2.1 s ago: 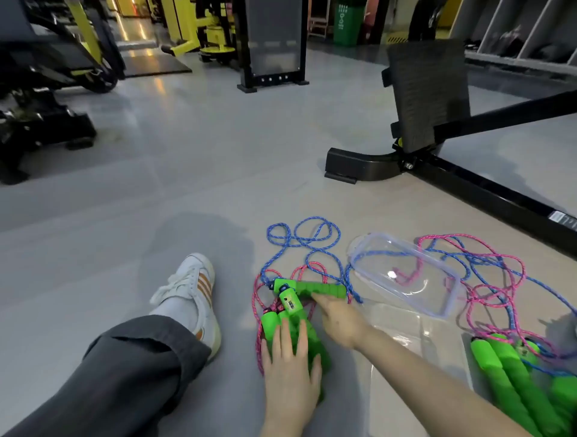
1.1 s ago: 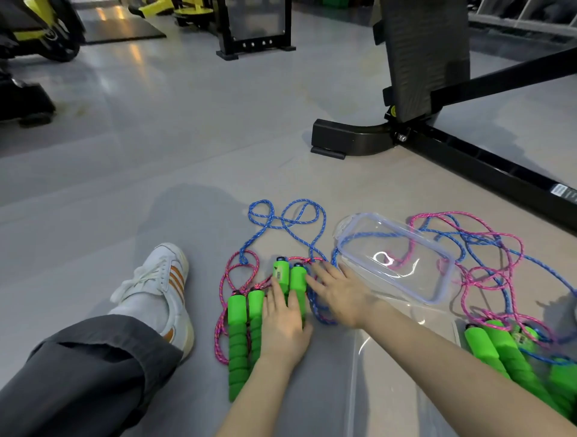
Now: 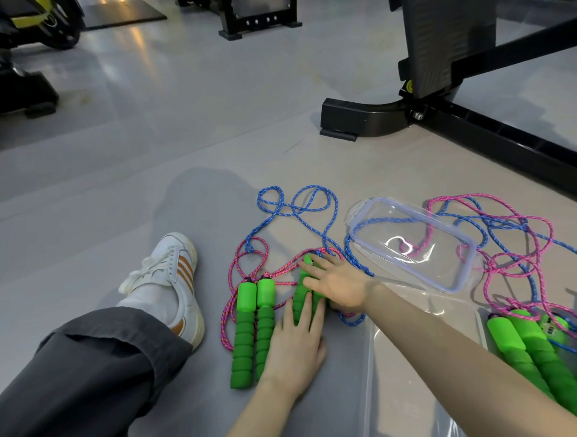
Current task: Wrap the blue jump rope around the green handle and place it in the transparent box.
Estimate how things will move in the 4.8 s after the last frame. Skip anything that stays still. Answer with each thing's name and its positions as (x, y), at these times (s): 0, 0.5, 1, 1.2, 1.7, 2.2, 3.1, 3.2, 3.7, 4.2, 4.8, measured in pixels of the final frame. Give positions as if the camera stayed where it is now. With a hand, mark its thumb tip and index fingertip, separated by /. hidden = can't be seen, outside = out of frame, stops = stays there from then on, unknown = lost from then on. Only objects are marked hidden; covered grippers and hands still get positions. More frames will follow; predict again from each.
blue jump rope with green handles: (307, 293) (308, 293) (315, 288) (316, 287) (318, 286) (318, 280) (410, 150) (462, 124) (448, 108) (283, 125) (286, 63)
left hand: (323, 346)/(315, 306) (317, 341)/(314, 308) (319, 323)/(325, 292) (321, 322)/(324, 293) (312, 335)/(326, 293) (309, 315)/(327, 289) (327, 191)/(384, 174) (329, 180)/(426, 149) (326, 158)/(415, 124) (238, 154)/(265, 146) (235, 138)/(271, 97)
right hand: (325, 286)/(302, 274) (325, 278)/(291, 265) (339, 279)/(312, 261) (343, 276)/(306, 261) (341, 278)/(309, 264) (344, 273)/(310, 256) (446, 200)/(457, 70) (479, 202)/(484, 73) (554, 145)/(539, 158) outside outside

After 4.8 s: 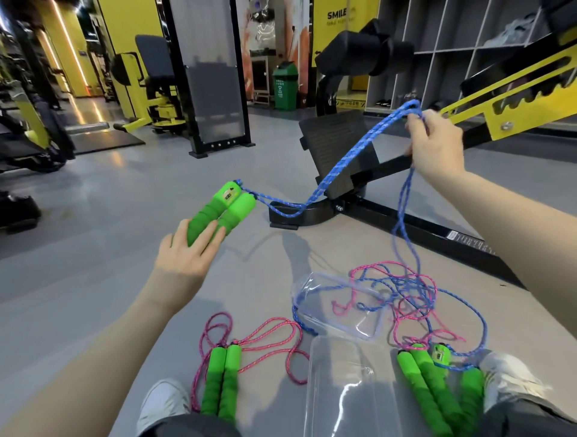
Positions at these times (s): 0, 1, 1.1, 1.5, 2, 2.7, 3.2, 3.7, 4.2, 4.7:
blue jump rope with green handles: (222, 213) (262, 213) (234, 218) (199, 209) (181, 200) (230, 190) (288, 210) (298, 233) (328, 263) (366, 244)
left hand: (197, 248)/(217, 225) (244, 247)/(263, 225) (218, 251)/(235, 230) (186, 245)/(198, 223) (182, 243)/(188, 214) (219, 234)/(228, 205) (263, 251)/(284, 225) (271, 258)/(289, 247) (297, 283)/(315, 279) (325, 274)/(345, 260)
right hand: (412, 117)/(405, 134) (356, 270)/(354, 278) (383, 263)/(385, 272) (429, 149)/(424, 147) (406, 92)/(396, 96) (396, 179)/(382, 150) (323, 210)/(309, 207) (322, 262)/(326, 268) (320, 237)/(344, 241) (363, 209)/(355, 223)

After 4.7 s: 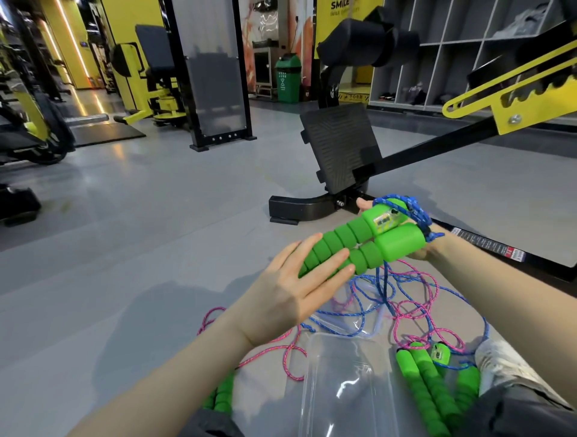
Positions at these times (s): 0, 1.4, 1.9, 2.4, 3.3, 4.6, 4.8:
blue jump rope with green handles: (365, 241) (383, 280) (372, 269) (352, 247) (360, 275) (286, 219) (268, 206)
left hand: (322, 272)/(343, 257) (333, 296)/(354, 287) (326, 289)/(347, 277) (310, 276)/(330, 261) (320, 299)/(343, 293) (256, 252)/(275, 237) (242, 240)/(261, 224)
right hand: (364, 205)/(355, 219) (359, 221)/(365, 234) unknown

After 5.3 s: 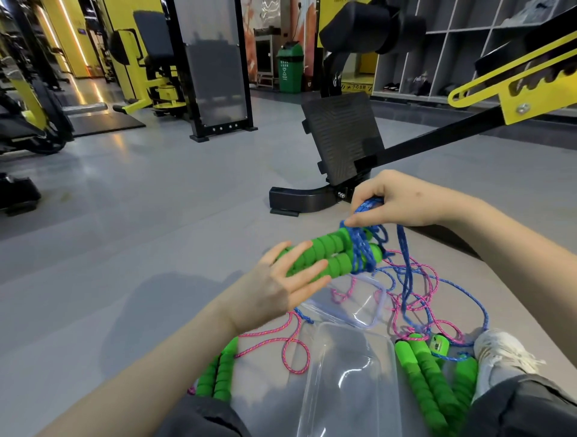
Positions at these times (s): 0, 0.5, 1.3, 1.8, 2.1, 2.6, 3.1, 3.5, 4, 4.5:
blue jump rope with green handles: (335, 253) (413, 269) (273, 192) (273, 214) (334, 246) (387, 231) (300, 198) (282, 202) (334, 234) (369, 255)
left hand: (300, 274)/(324, 269) (360, 296)/(385, 288) (252, 229)/(268, 208) (246, 247)/(265, 228) (300, 269)/(323, 262) (341, 266)/(365, 250) (286, 244)/(291, 210) (263, 247)/(277, 219) (302, 261)/(326, 249) (337, 278)/(355, 272)
right hand: (342, 222)/(354, 225) (377, 196)/(376, 212) (347, 205)/(348, 228) (342, 203)/(344, 222) (348, 171)/(357, 191) (408, 237)/(410, 238) (359, 213)/(355, 230) (353, 196)/(363, 205) (351, 199)/(350, 201) (351, 219)/(348, 210)

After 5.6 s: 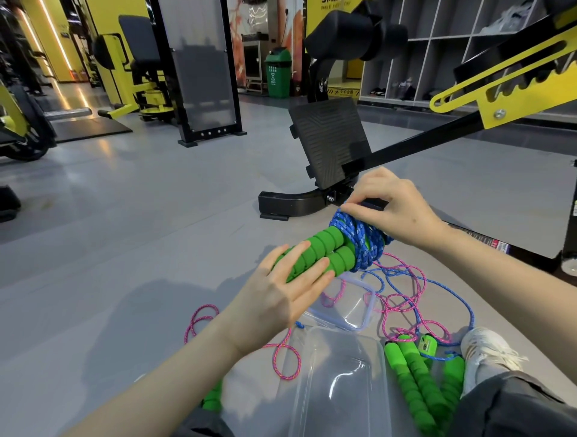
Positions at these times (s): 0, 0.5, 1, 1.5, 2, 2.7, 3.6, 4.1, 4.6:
blue jump rope with green handles: (332, 248) (328, 246) (323, 242) (321, 240) (318, 238) (325, 260) (315, 272) (340, 390) (328, 387)
left hand: (304, 275)/(324, 264) (301, 275)/(320, 263) (295, 273)/(316, 259) (292, 271)/(314, 256) (289, 270)/(310, 254) (295, 290)/(316, 275) (286, 298)/(311, 282) (343, 434)/(361, 417) (335, 434)/(344, 421)
right hand: (341, 209)/(347, 211) (342, 208)/(347, 208) (344, 203)/(355, 204) (350, 209)/(347, 209) (343, 201)/(337, 191) (359, 209)/(362, 214) (343, 287)/(330, 238) (364, 372)/(332, 351) (349, 373)/(328, 370)

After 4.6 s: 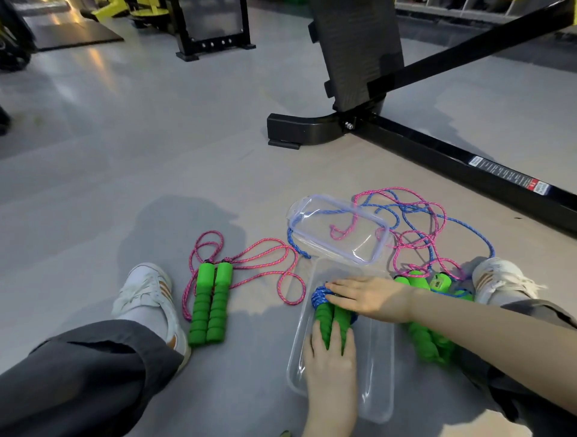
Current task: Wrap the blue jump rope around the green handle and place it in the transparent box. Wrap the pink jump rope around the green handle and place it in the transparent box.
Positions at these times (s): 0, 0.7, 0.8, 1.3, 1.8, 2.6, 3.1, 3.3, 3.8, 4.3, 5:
blue jump rope with green handles: (333, 314) (326, 309) (324, 308) (311, 306) (311, 306) (313, 299) (334, 318) (338, 321) (340, 313) (317, 318) (309, 326)
transparent plastic box: (343, 339) (341, 337) (338, 334) (302, 328) (305, 327) (319, 326) (364, 323) (366, 322) (358, 306) (332, 296) (338, 295)
left hand: (337, 354)/(346, 344) (355, 364)/(332, 314) (351, 362)/(330, 312) (295, 363)/(314, 314) (299, 352)/(309, 312) (319, 322)/(292, 303) (307, 359)/(317, 329) (315, 331)/(324, 326) (320, 339)/(317, 283) (318, 330)/(295, 334) (221, 331)/(220, 309)
right hand: (355, 302)/(334, 298) (350, 325)/(330, 292) (345, 327)/(327, 291) (337, 325)/(334, 302) (359, 333)/(332, 298) (372, 311)/(341, 290) (325, 285)/(312, 272) (307, 288)/(312, 267) (330, 315)/(333, 270) (357, 331)/(331, 301) (244, 279)/(214, 267)

